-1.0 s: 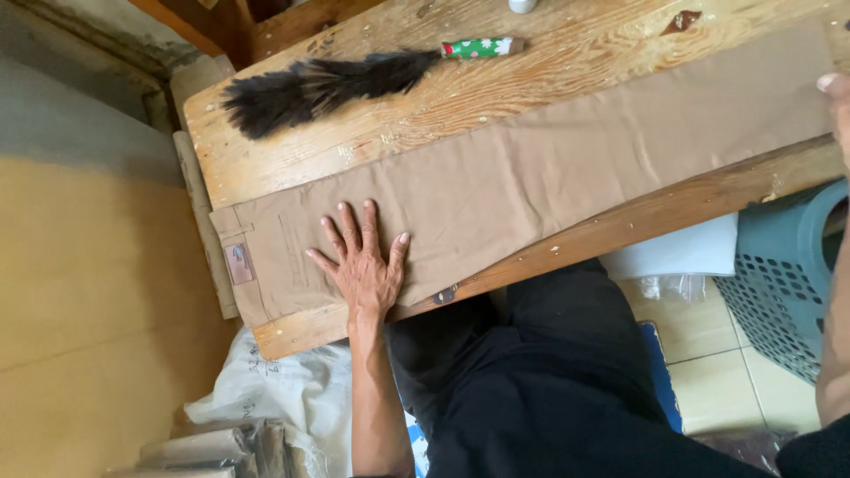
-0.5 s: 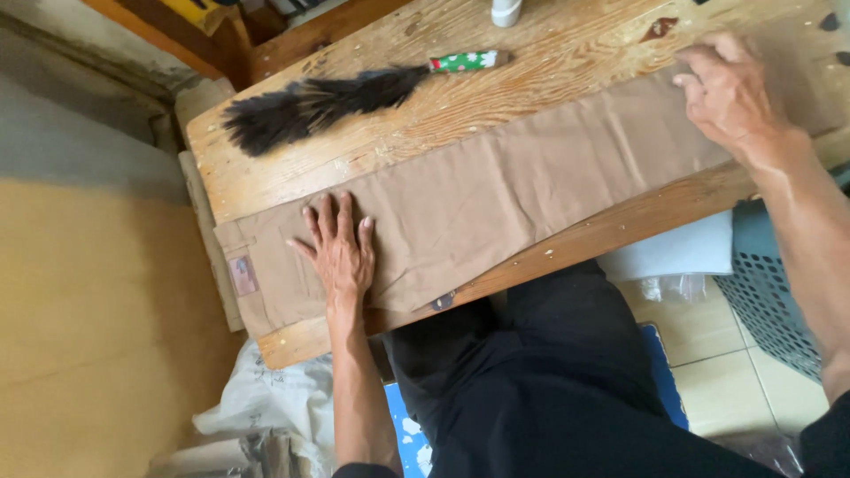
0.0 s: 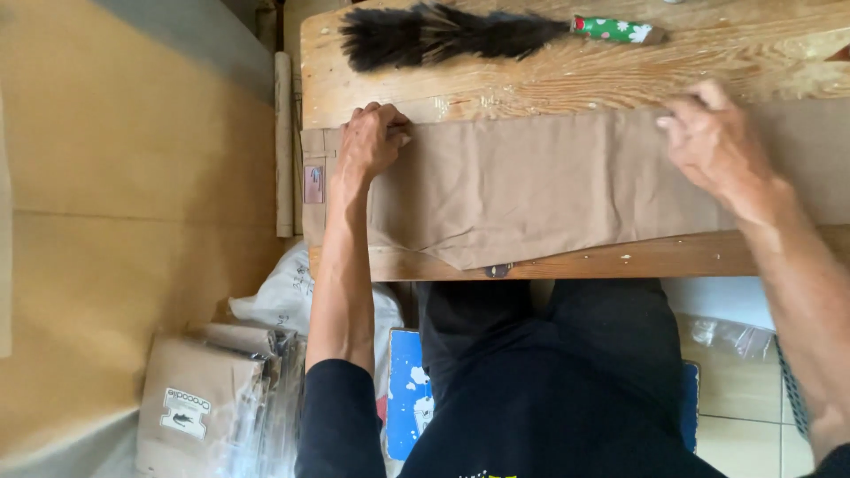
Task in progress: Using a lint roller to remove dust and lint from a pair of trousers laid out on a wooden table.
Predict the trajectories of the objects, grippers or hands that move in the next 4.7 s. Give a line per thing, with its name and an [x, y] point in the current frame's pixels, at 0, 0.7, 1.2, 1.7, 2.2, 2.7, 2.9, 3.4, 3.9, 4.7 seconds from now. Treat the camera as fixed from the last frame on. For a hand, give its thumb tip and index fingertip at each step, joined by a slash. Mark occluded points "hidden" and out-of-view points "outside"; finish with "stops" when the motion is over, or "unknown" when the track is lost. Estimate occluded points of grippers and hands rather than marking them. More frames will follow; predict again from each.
khaki trousers: [604, 179] [614, 181] [623, 96] [616, 136] [612, 155] [623, 162] stops
left hand: [398, 138]/[403, 125] [384, 134]/[392, 126] [351, 100]/[351, 89] [381, 204]/[390, 201] [495, 187]/[490, 150] [502, 191]/[491, 148] [503, 190]/[491, 146] [497, 186]/[478, 142] [387, 159]/[354, 133] [389, 143]/[351, 120]
right hand: [669, 118]/[672, 114] [723, 145]/[742, 128] outside [815, 196]/[819, 182] [506, 211]/[516, 162] outside outside [547, 200]/[562, 147] [454, 194]/[466, 144] [477, 150]/[492, 99]

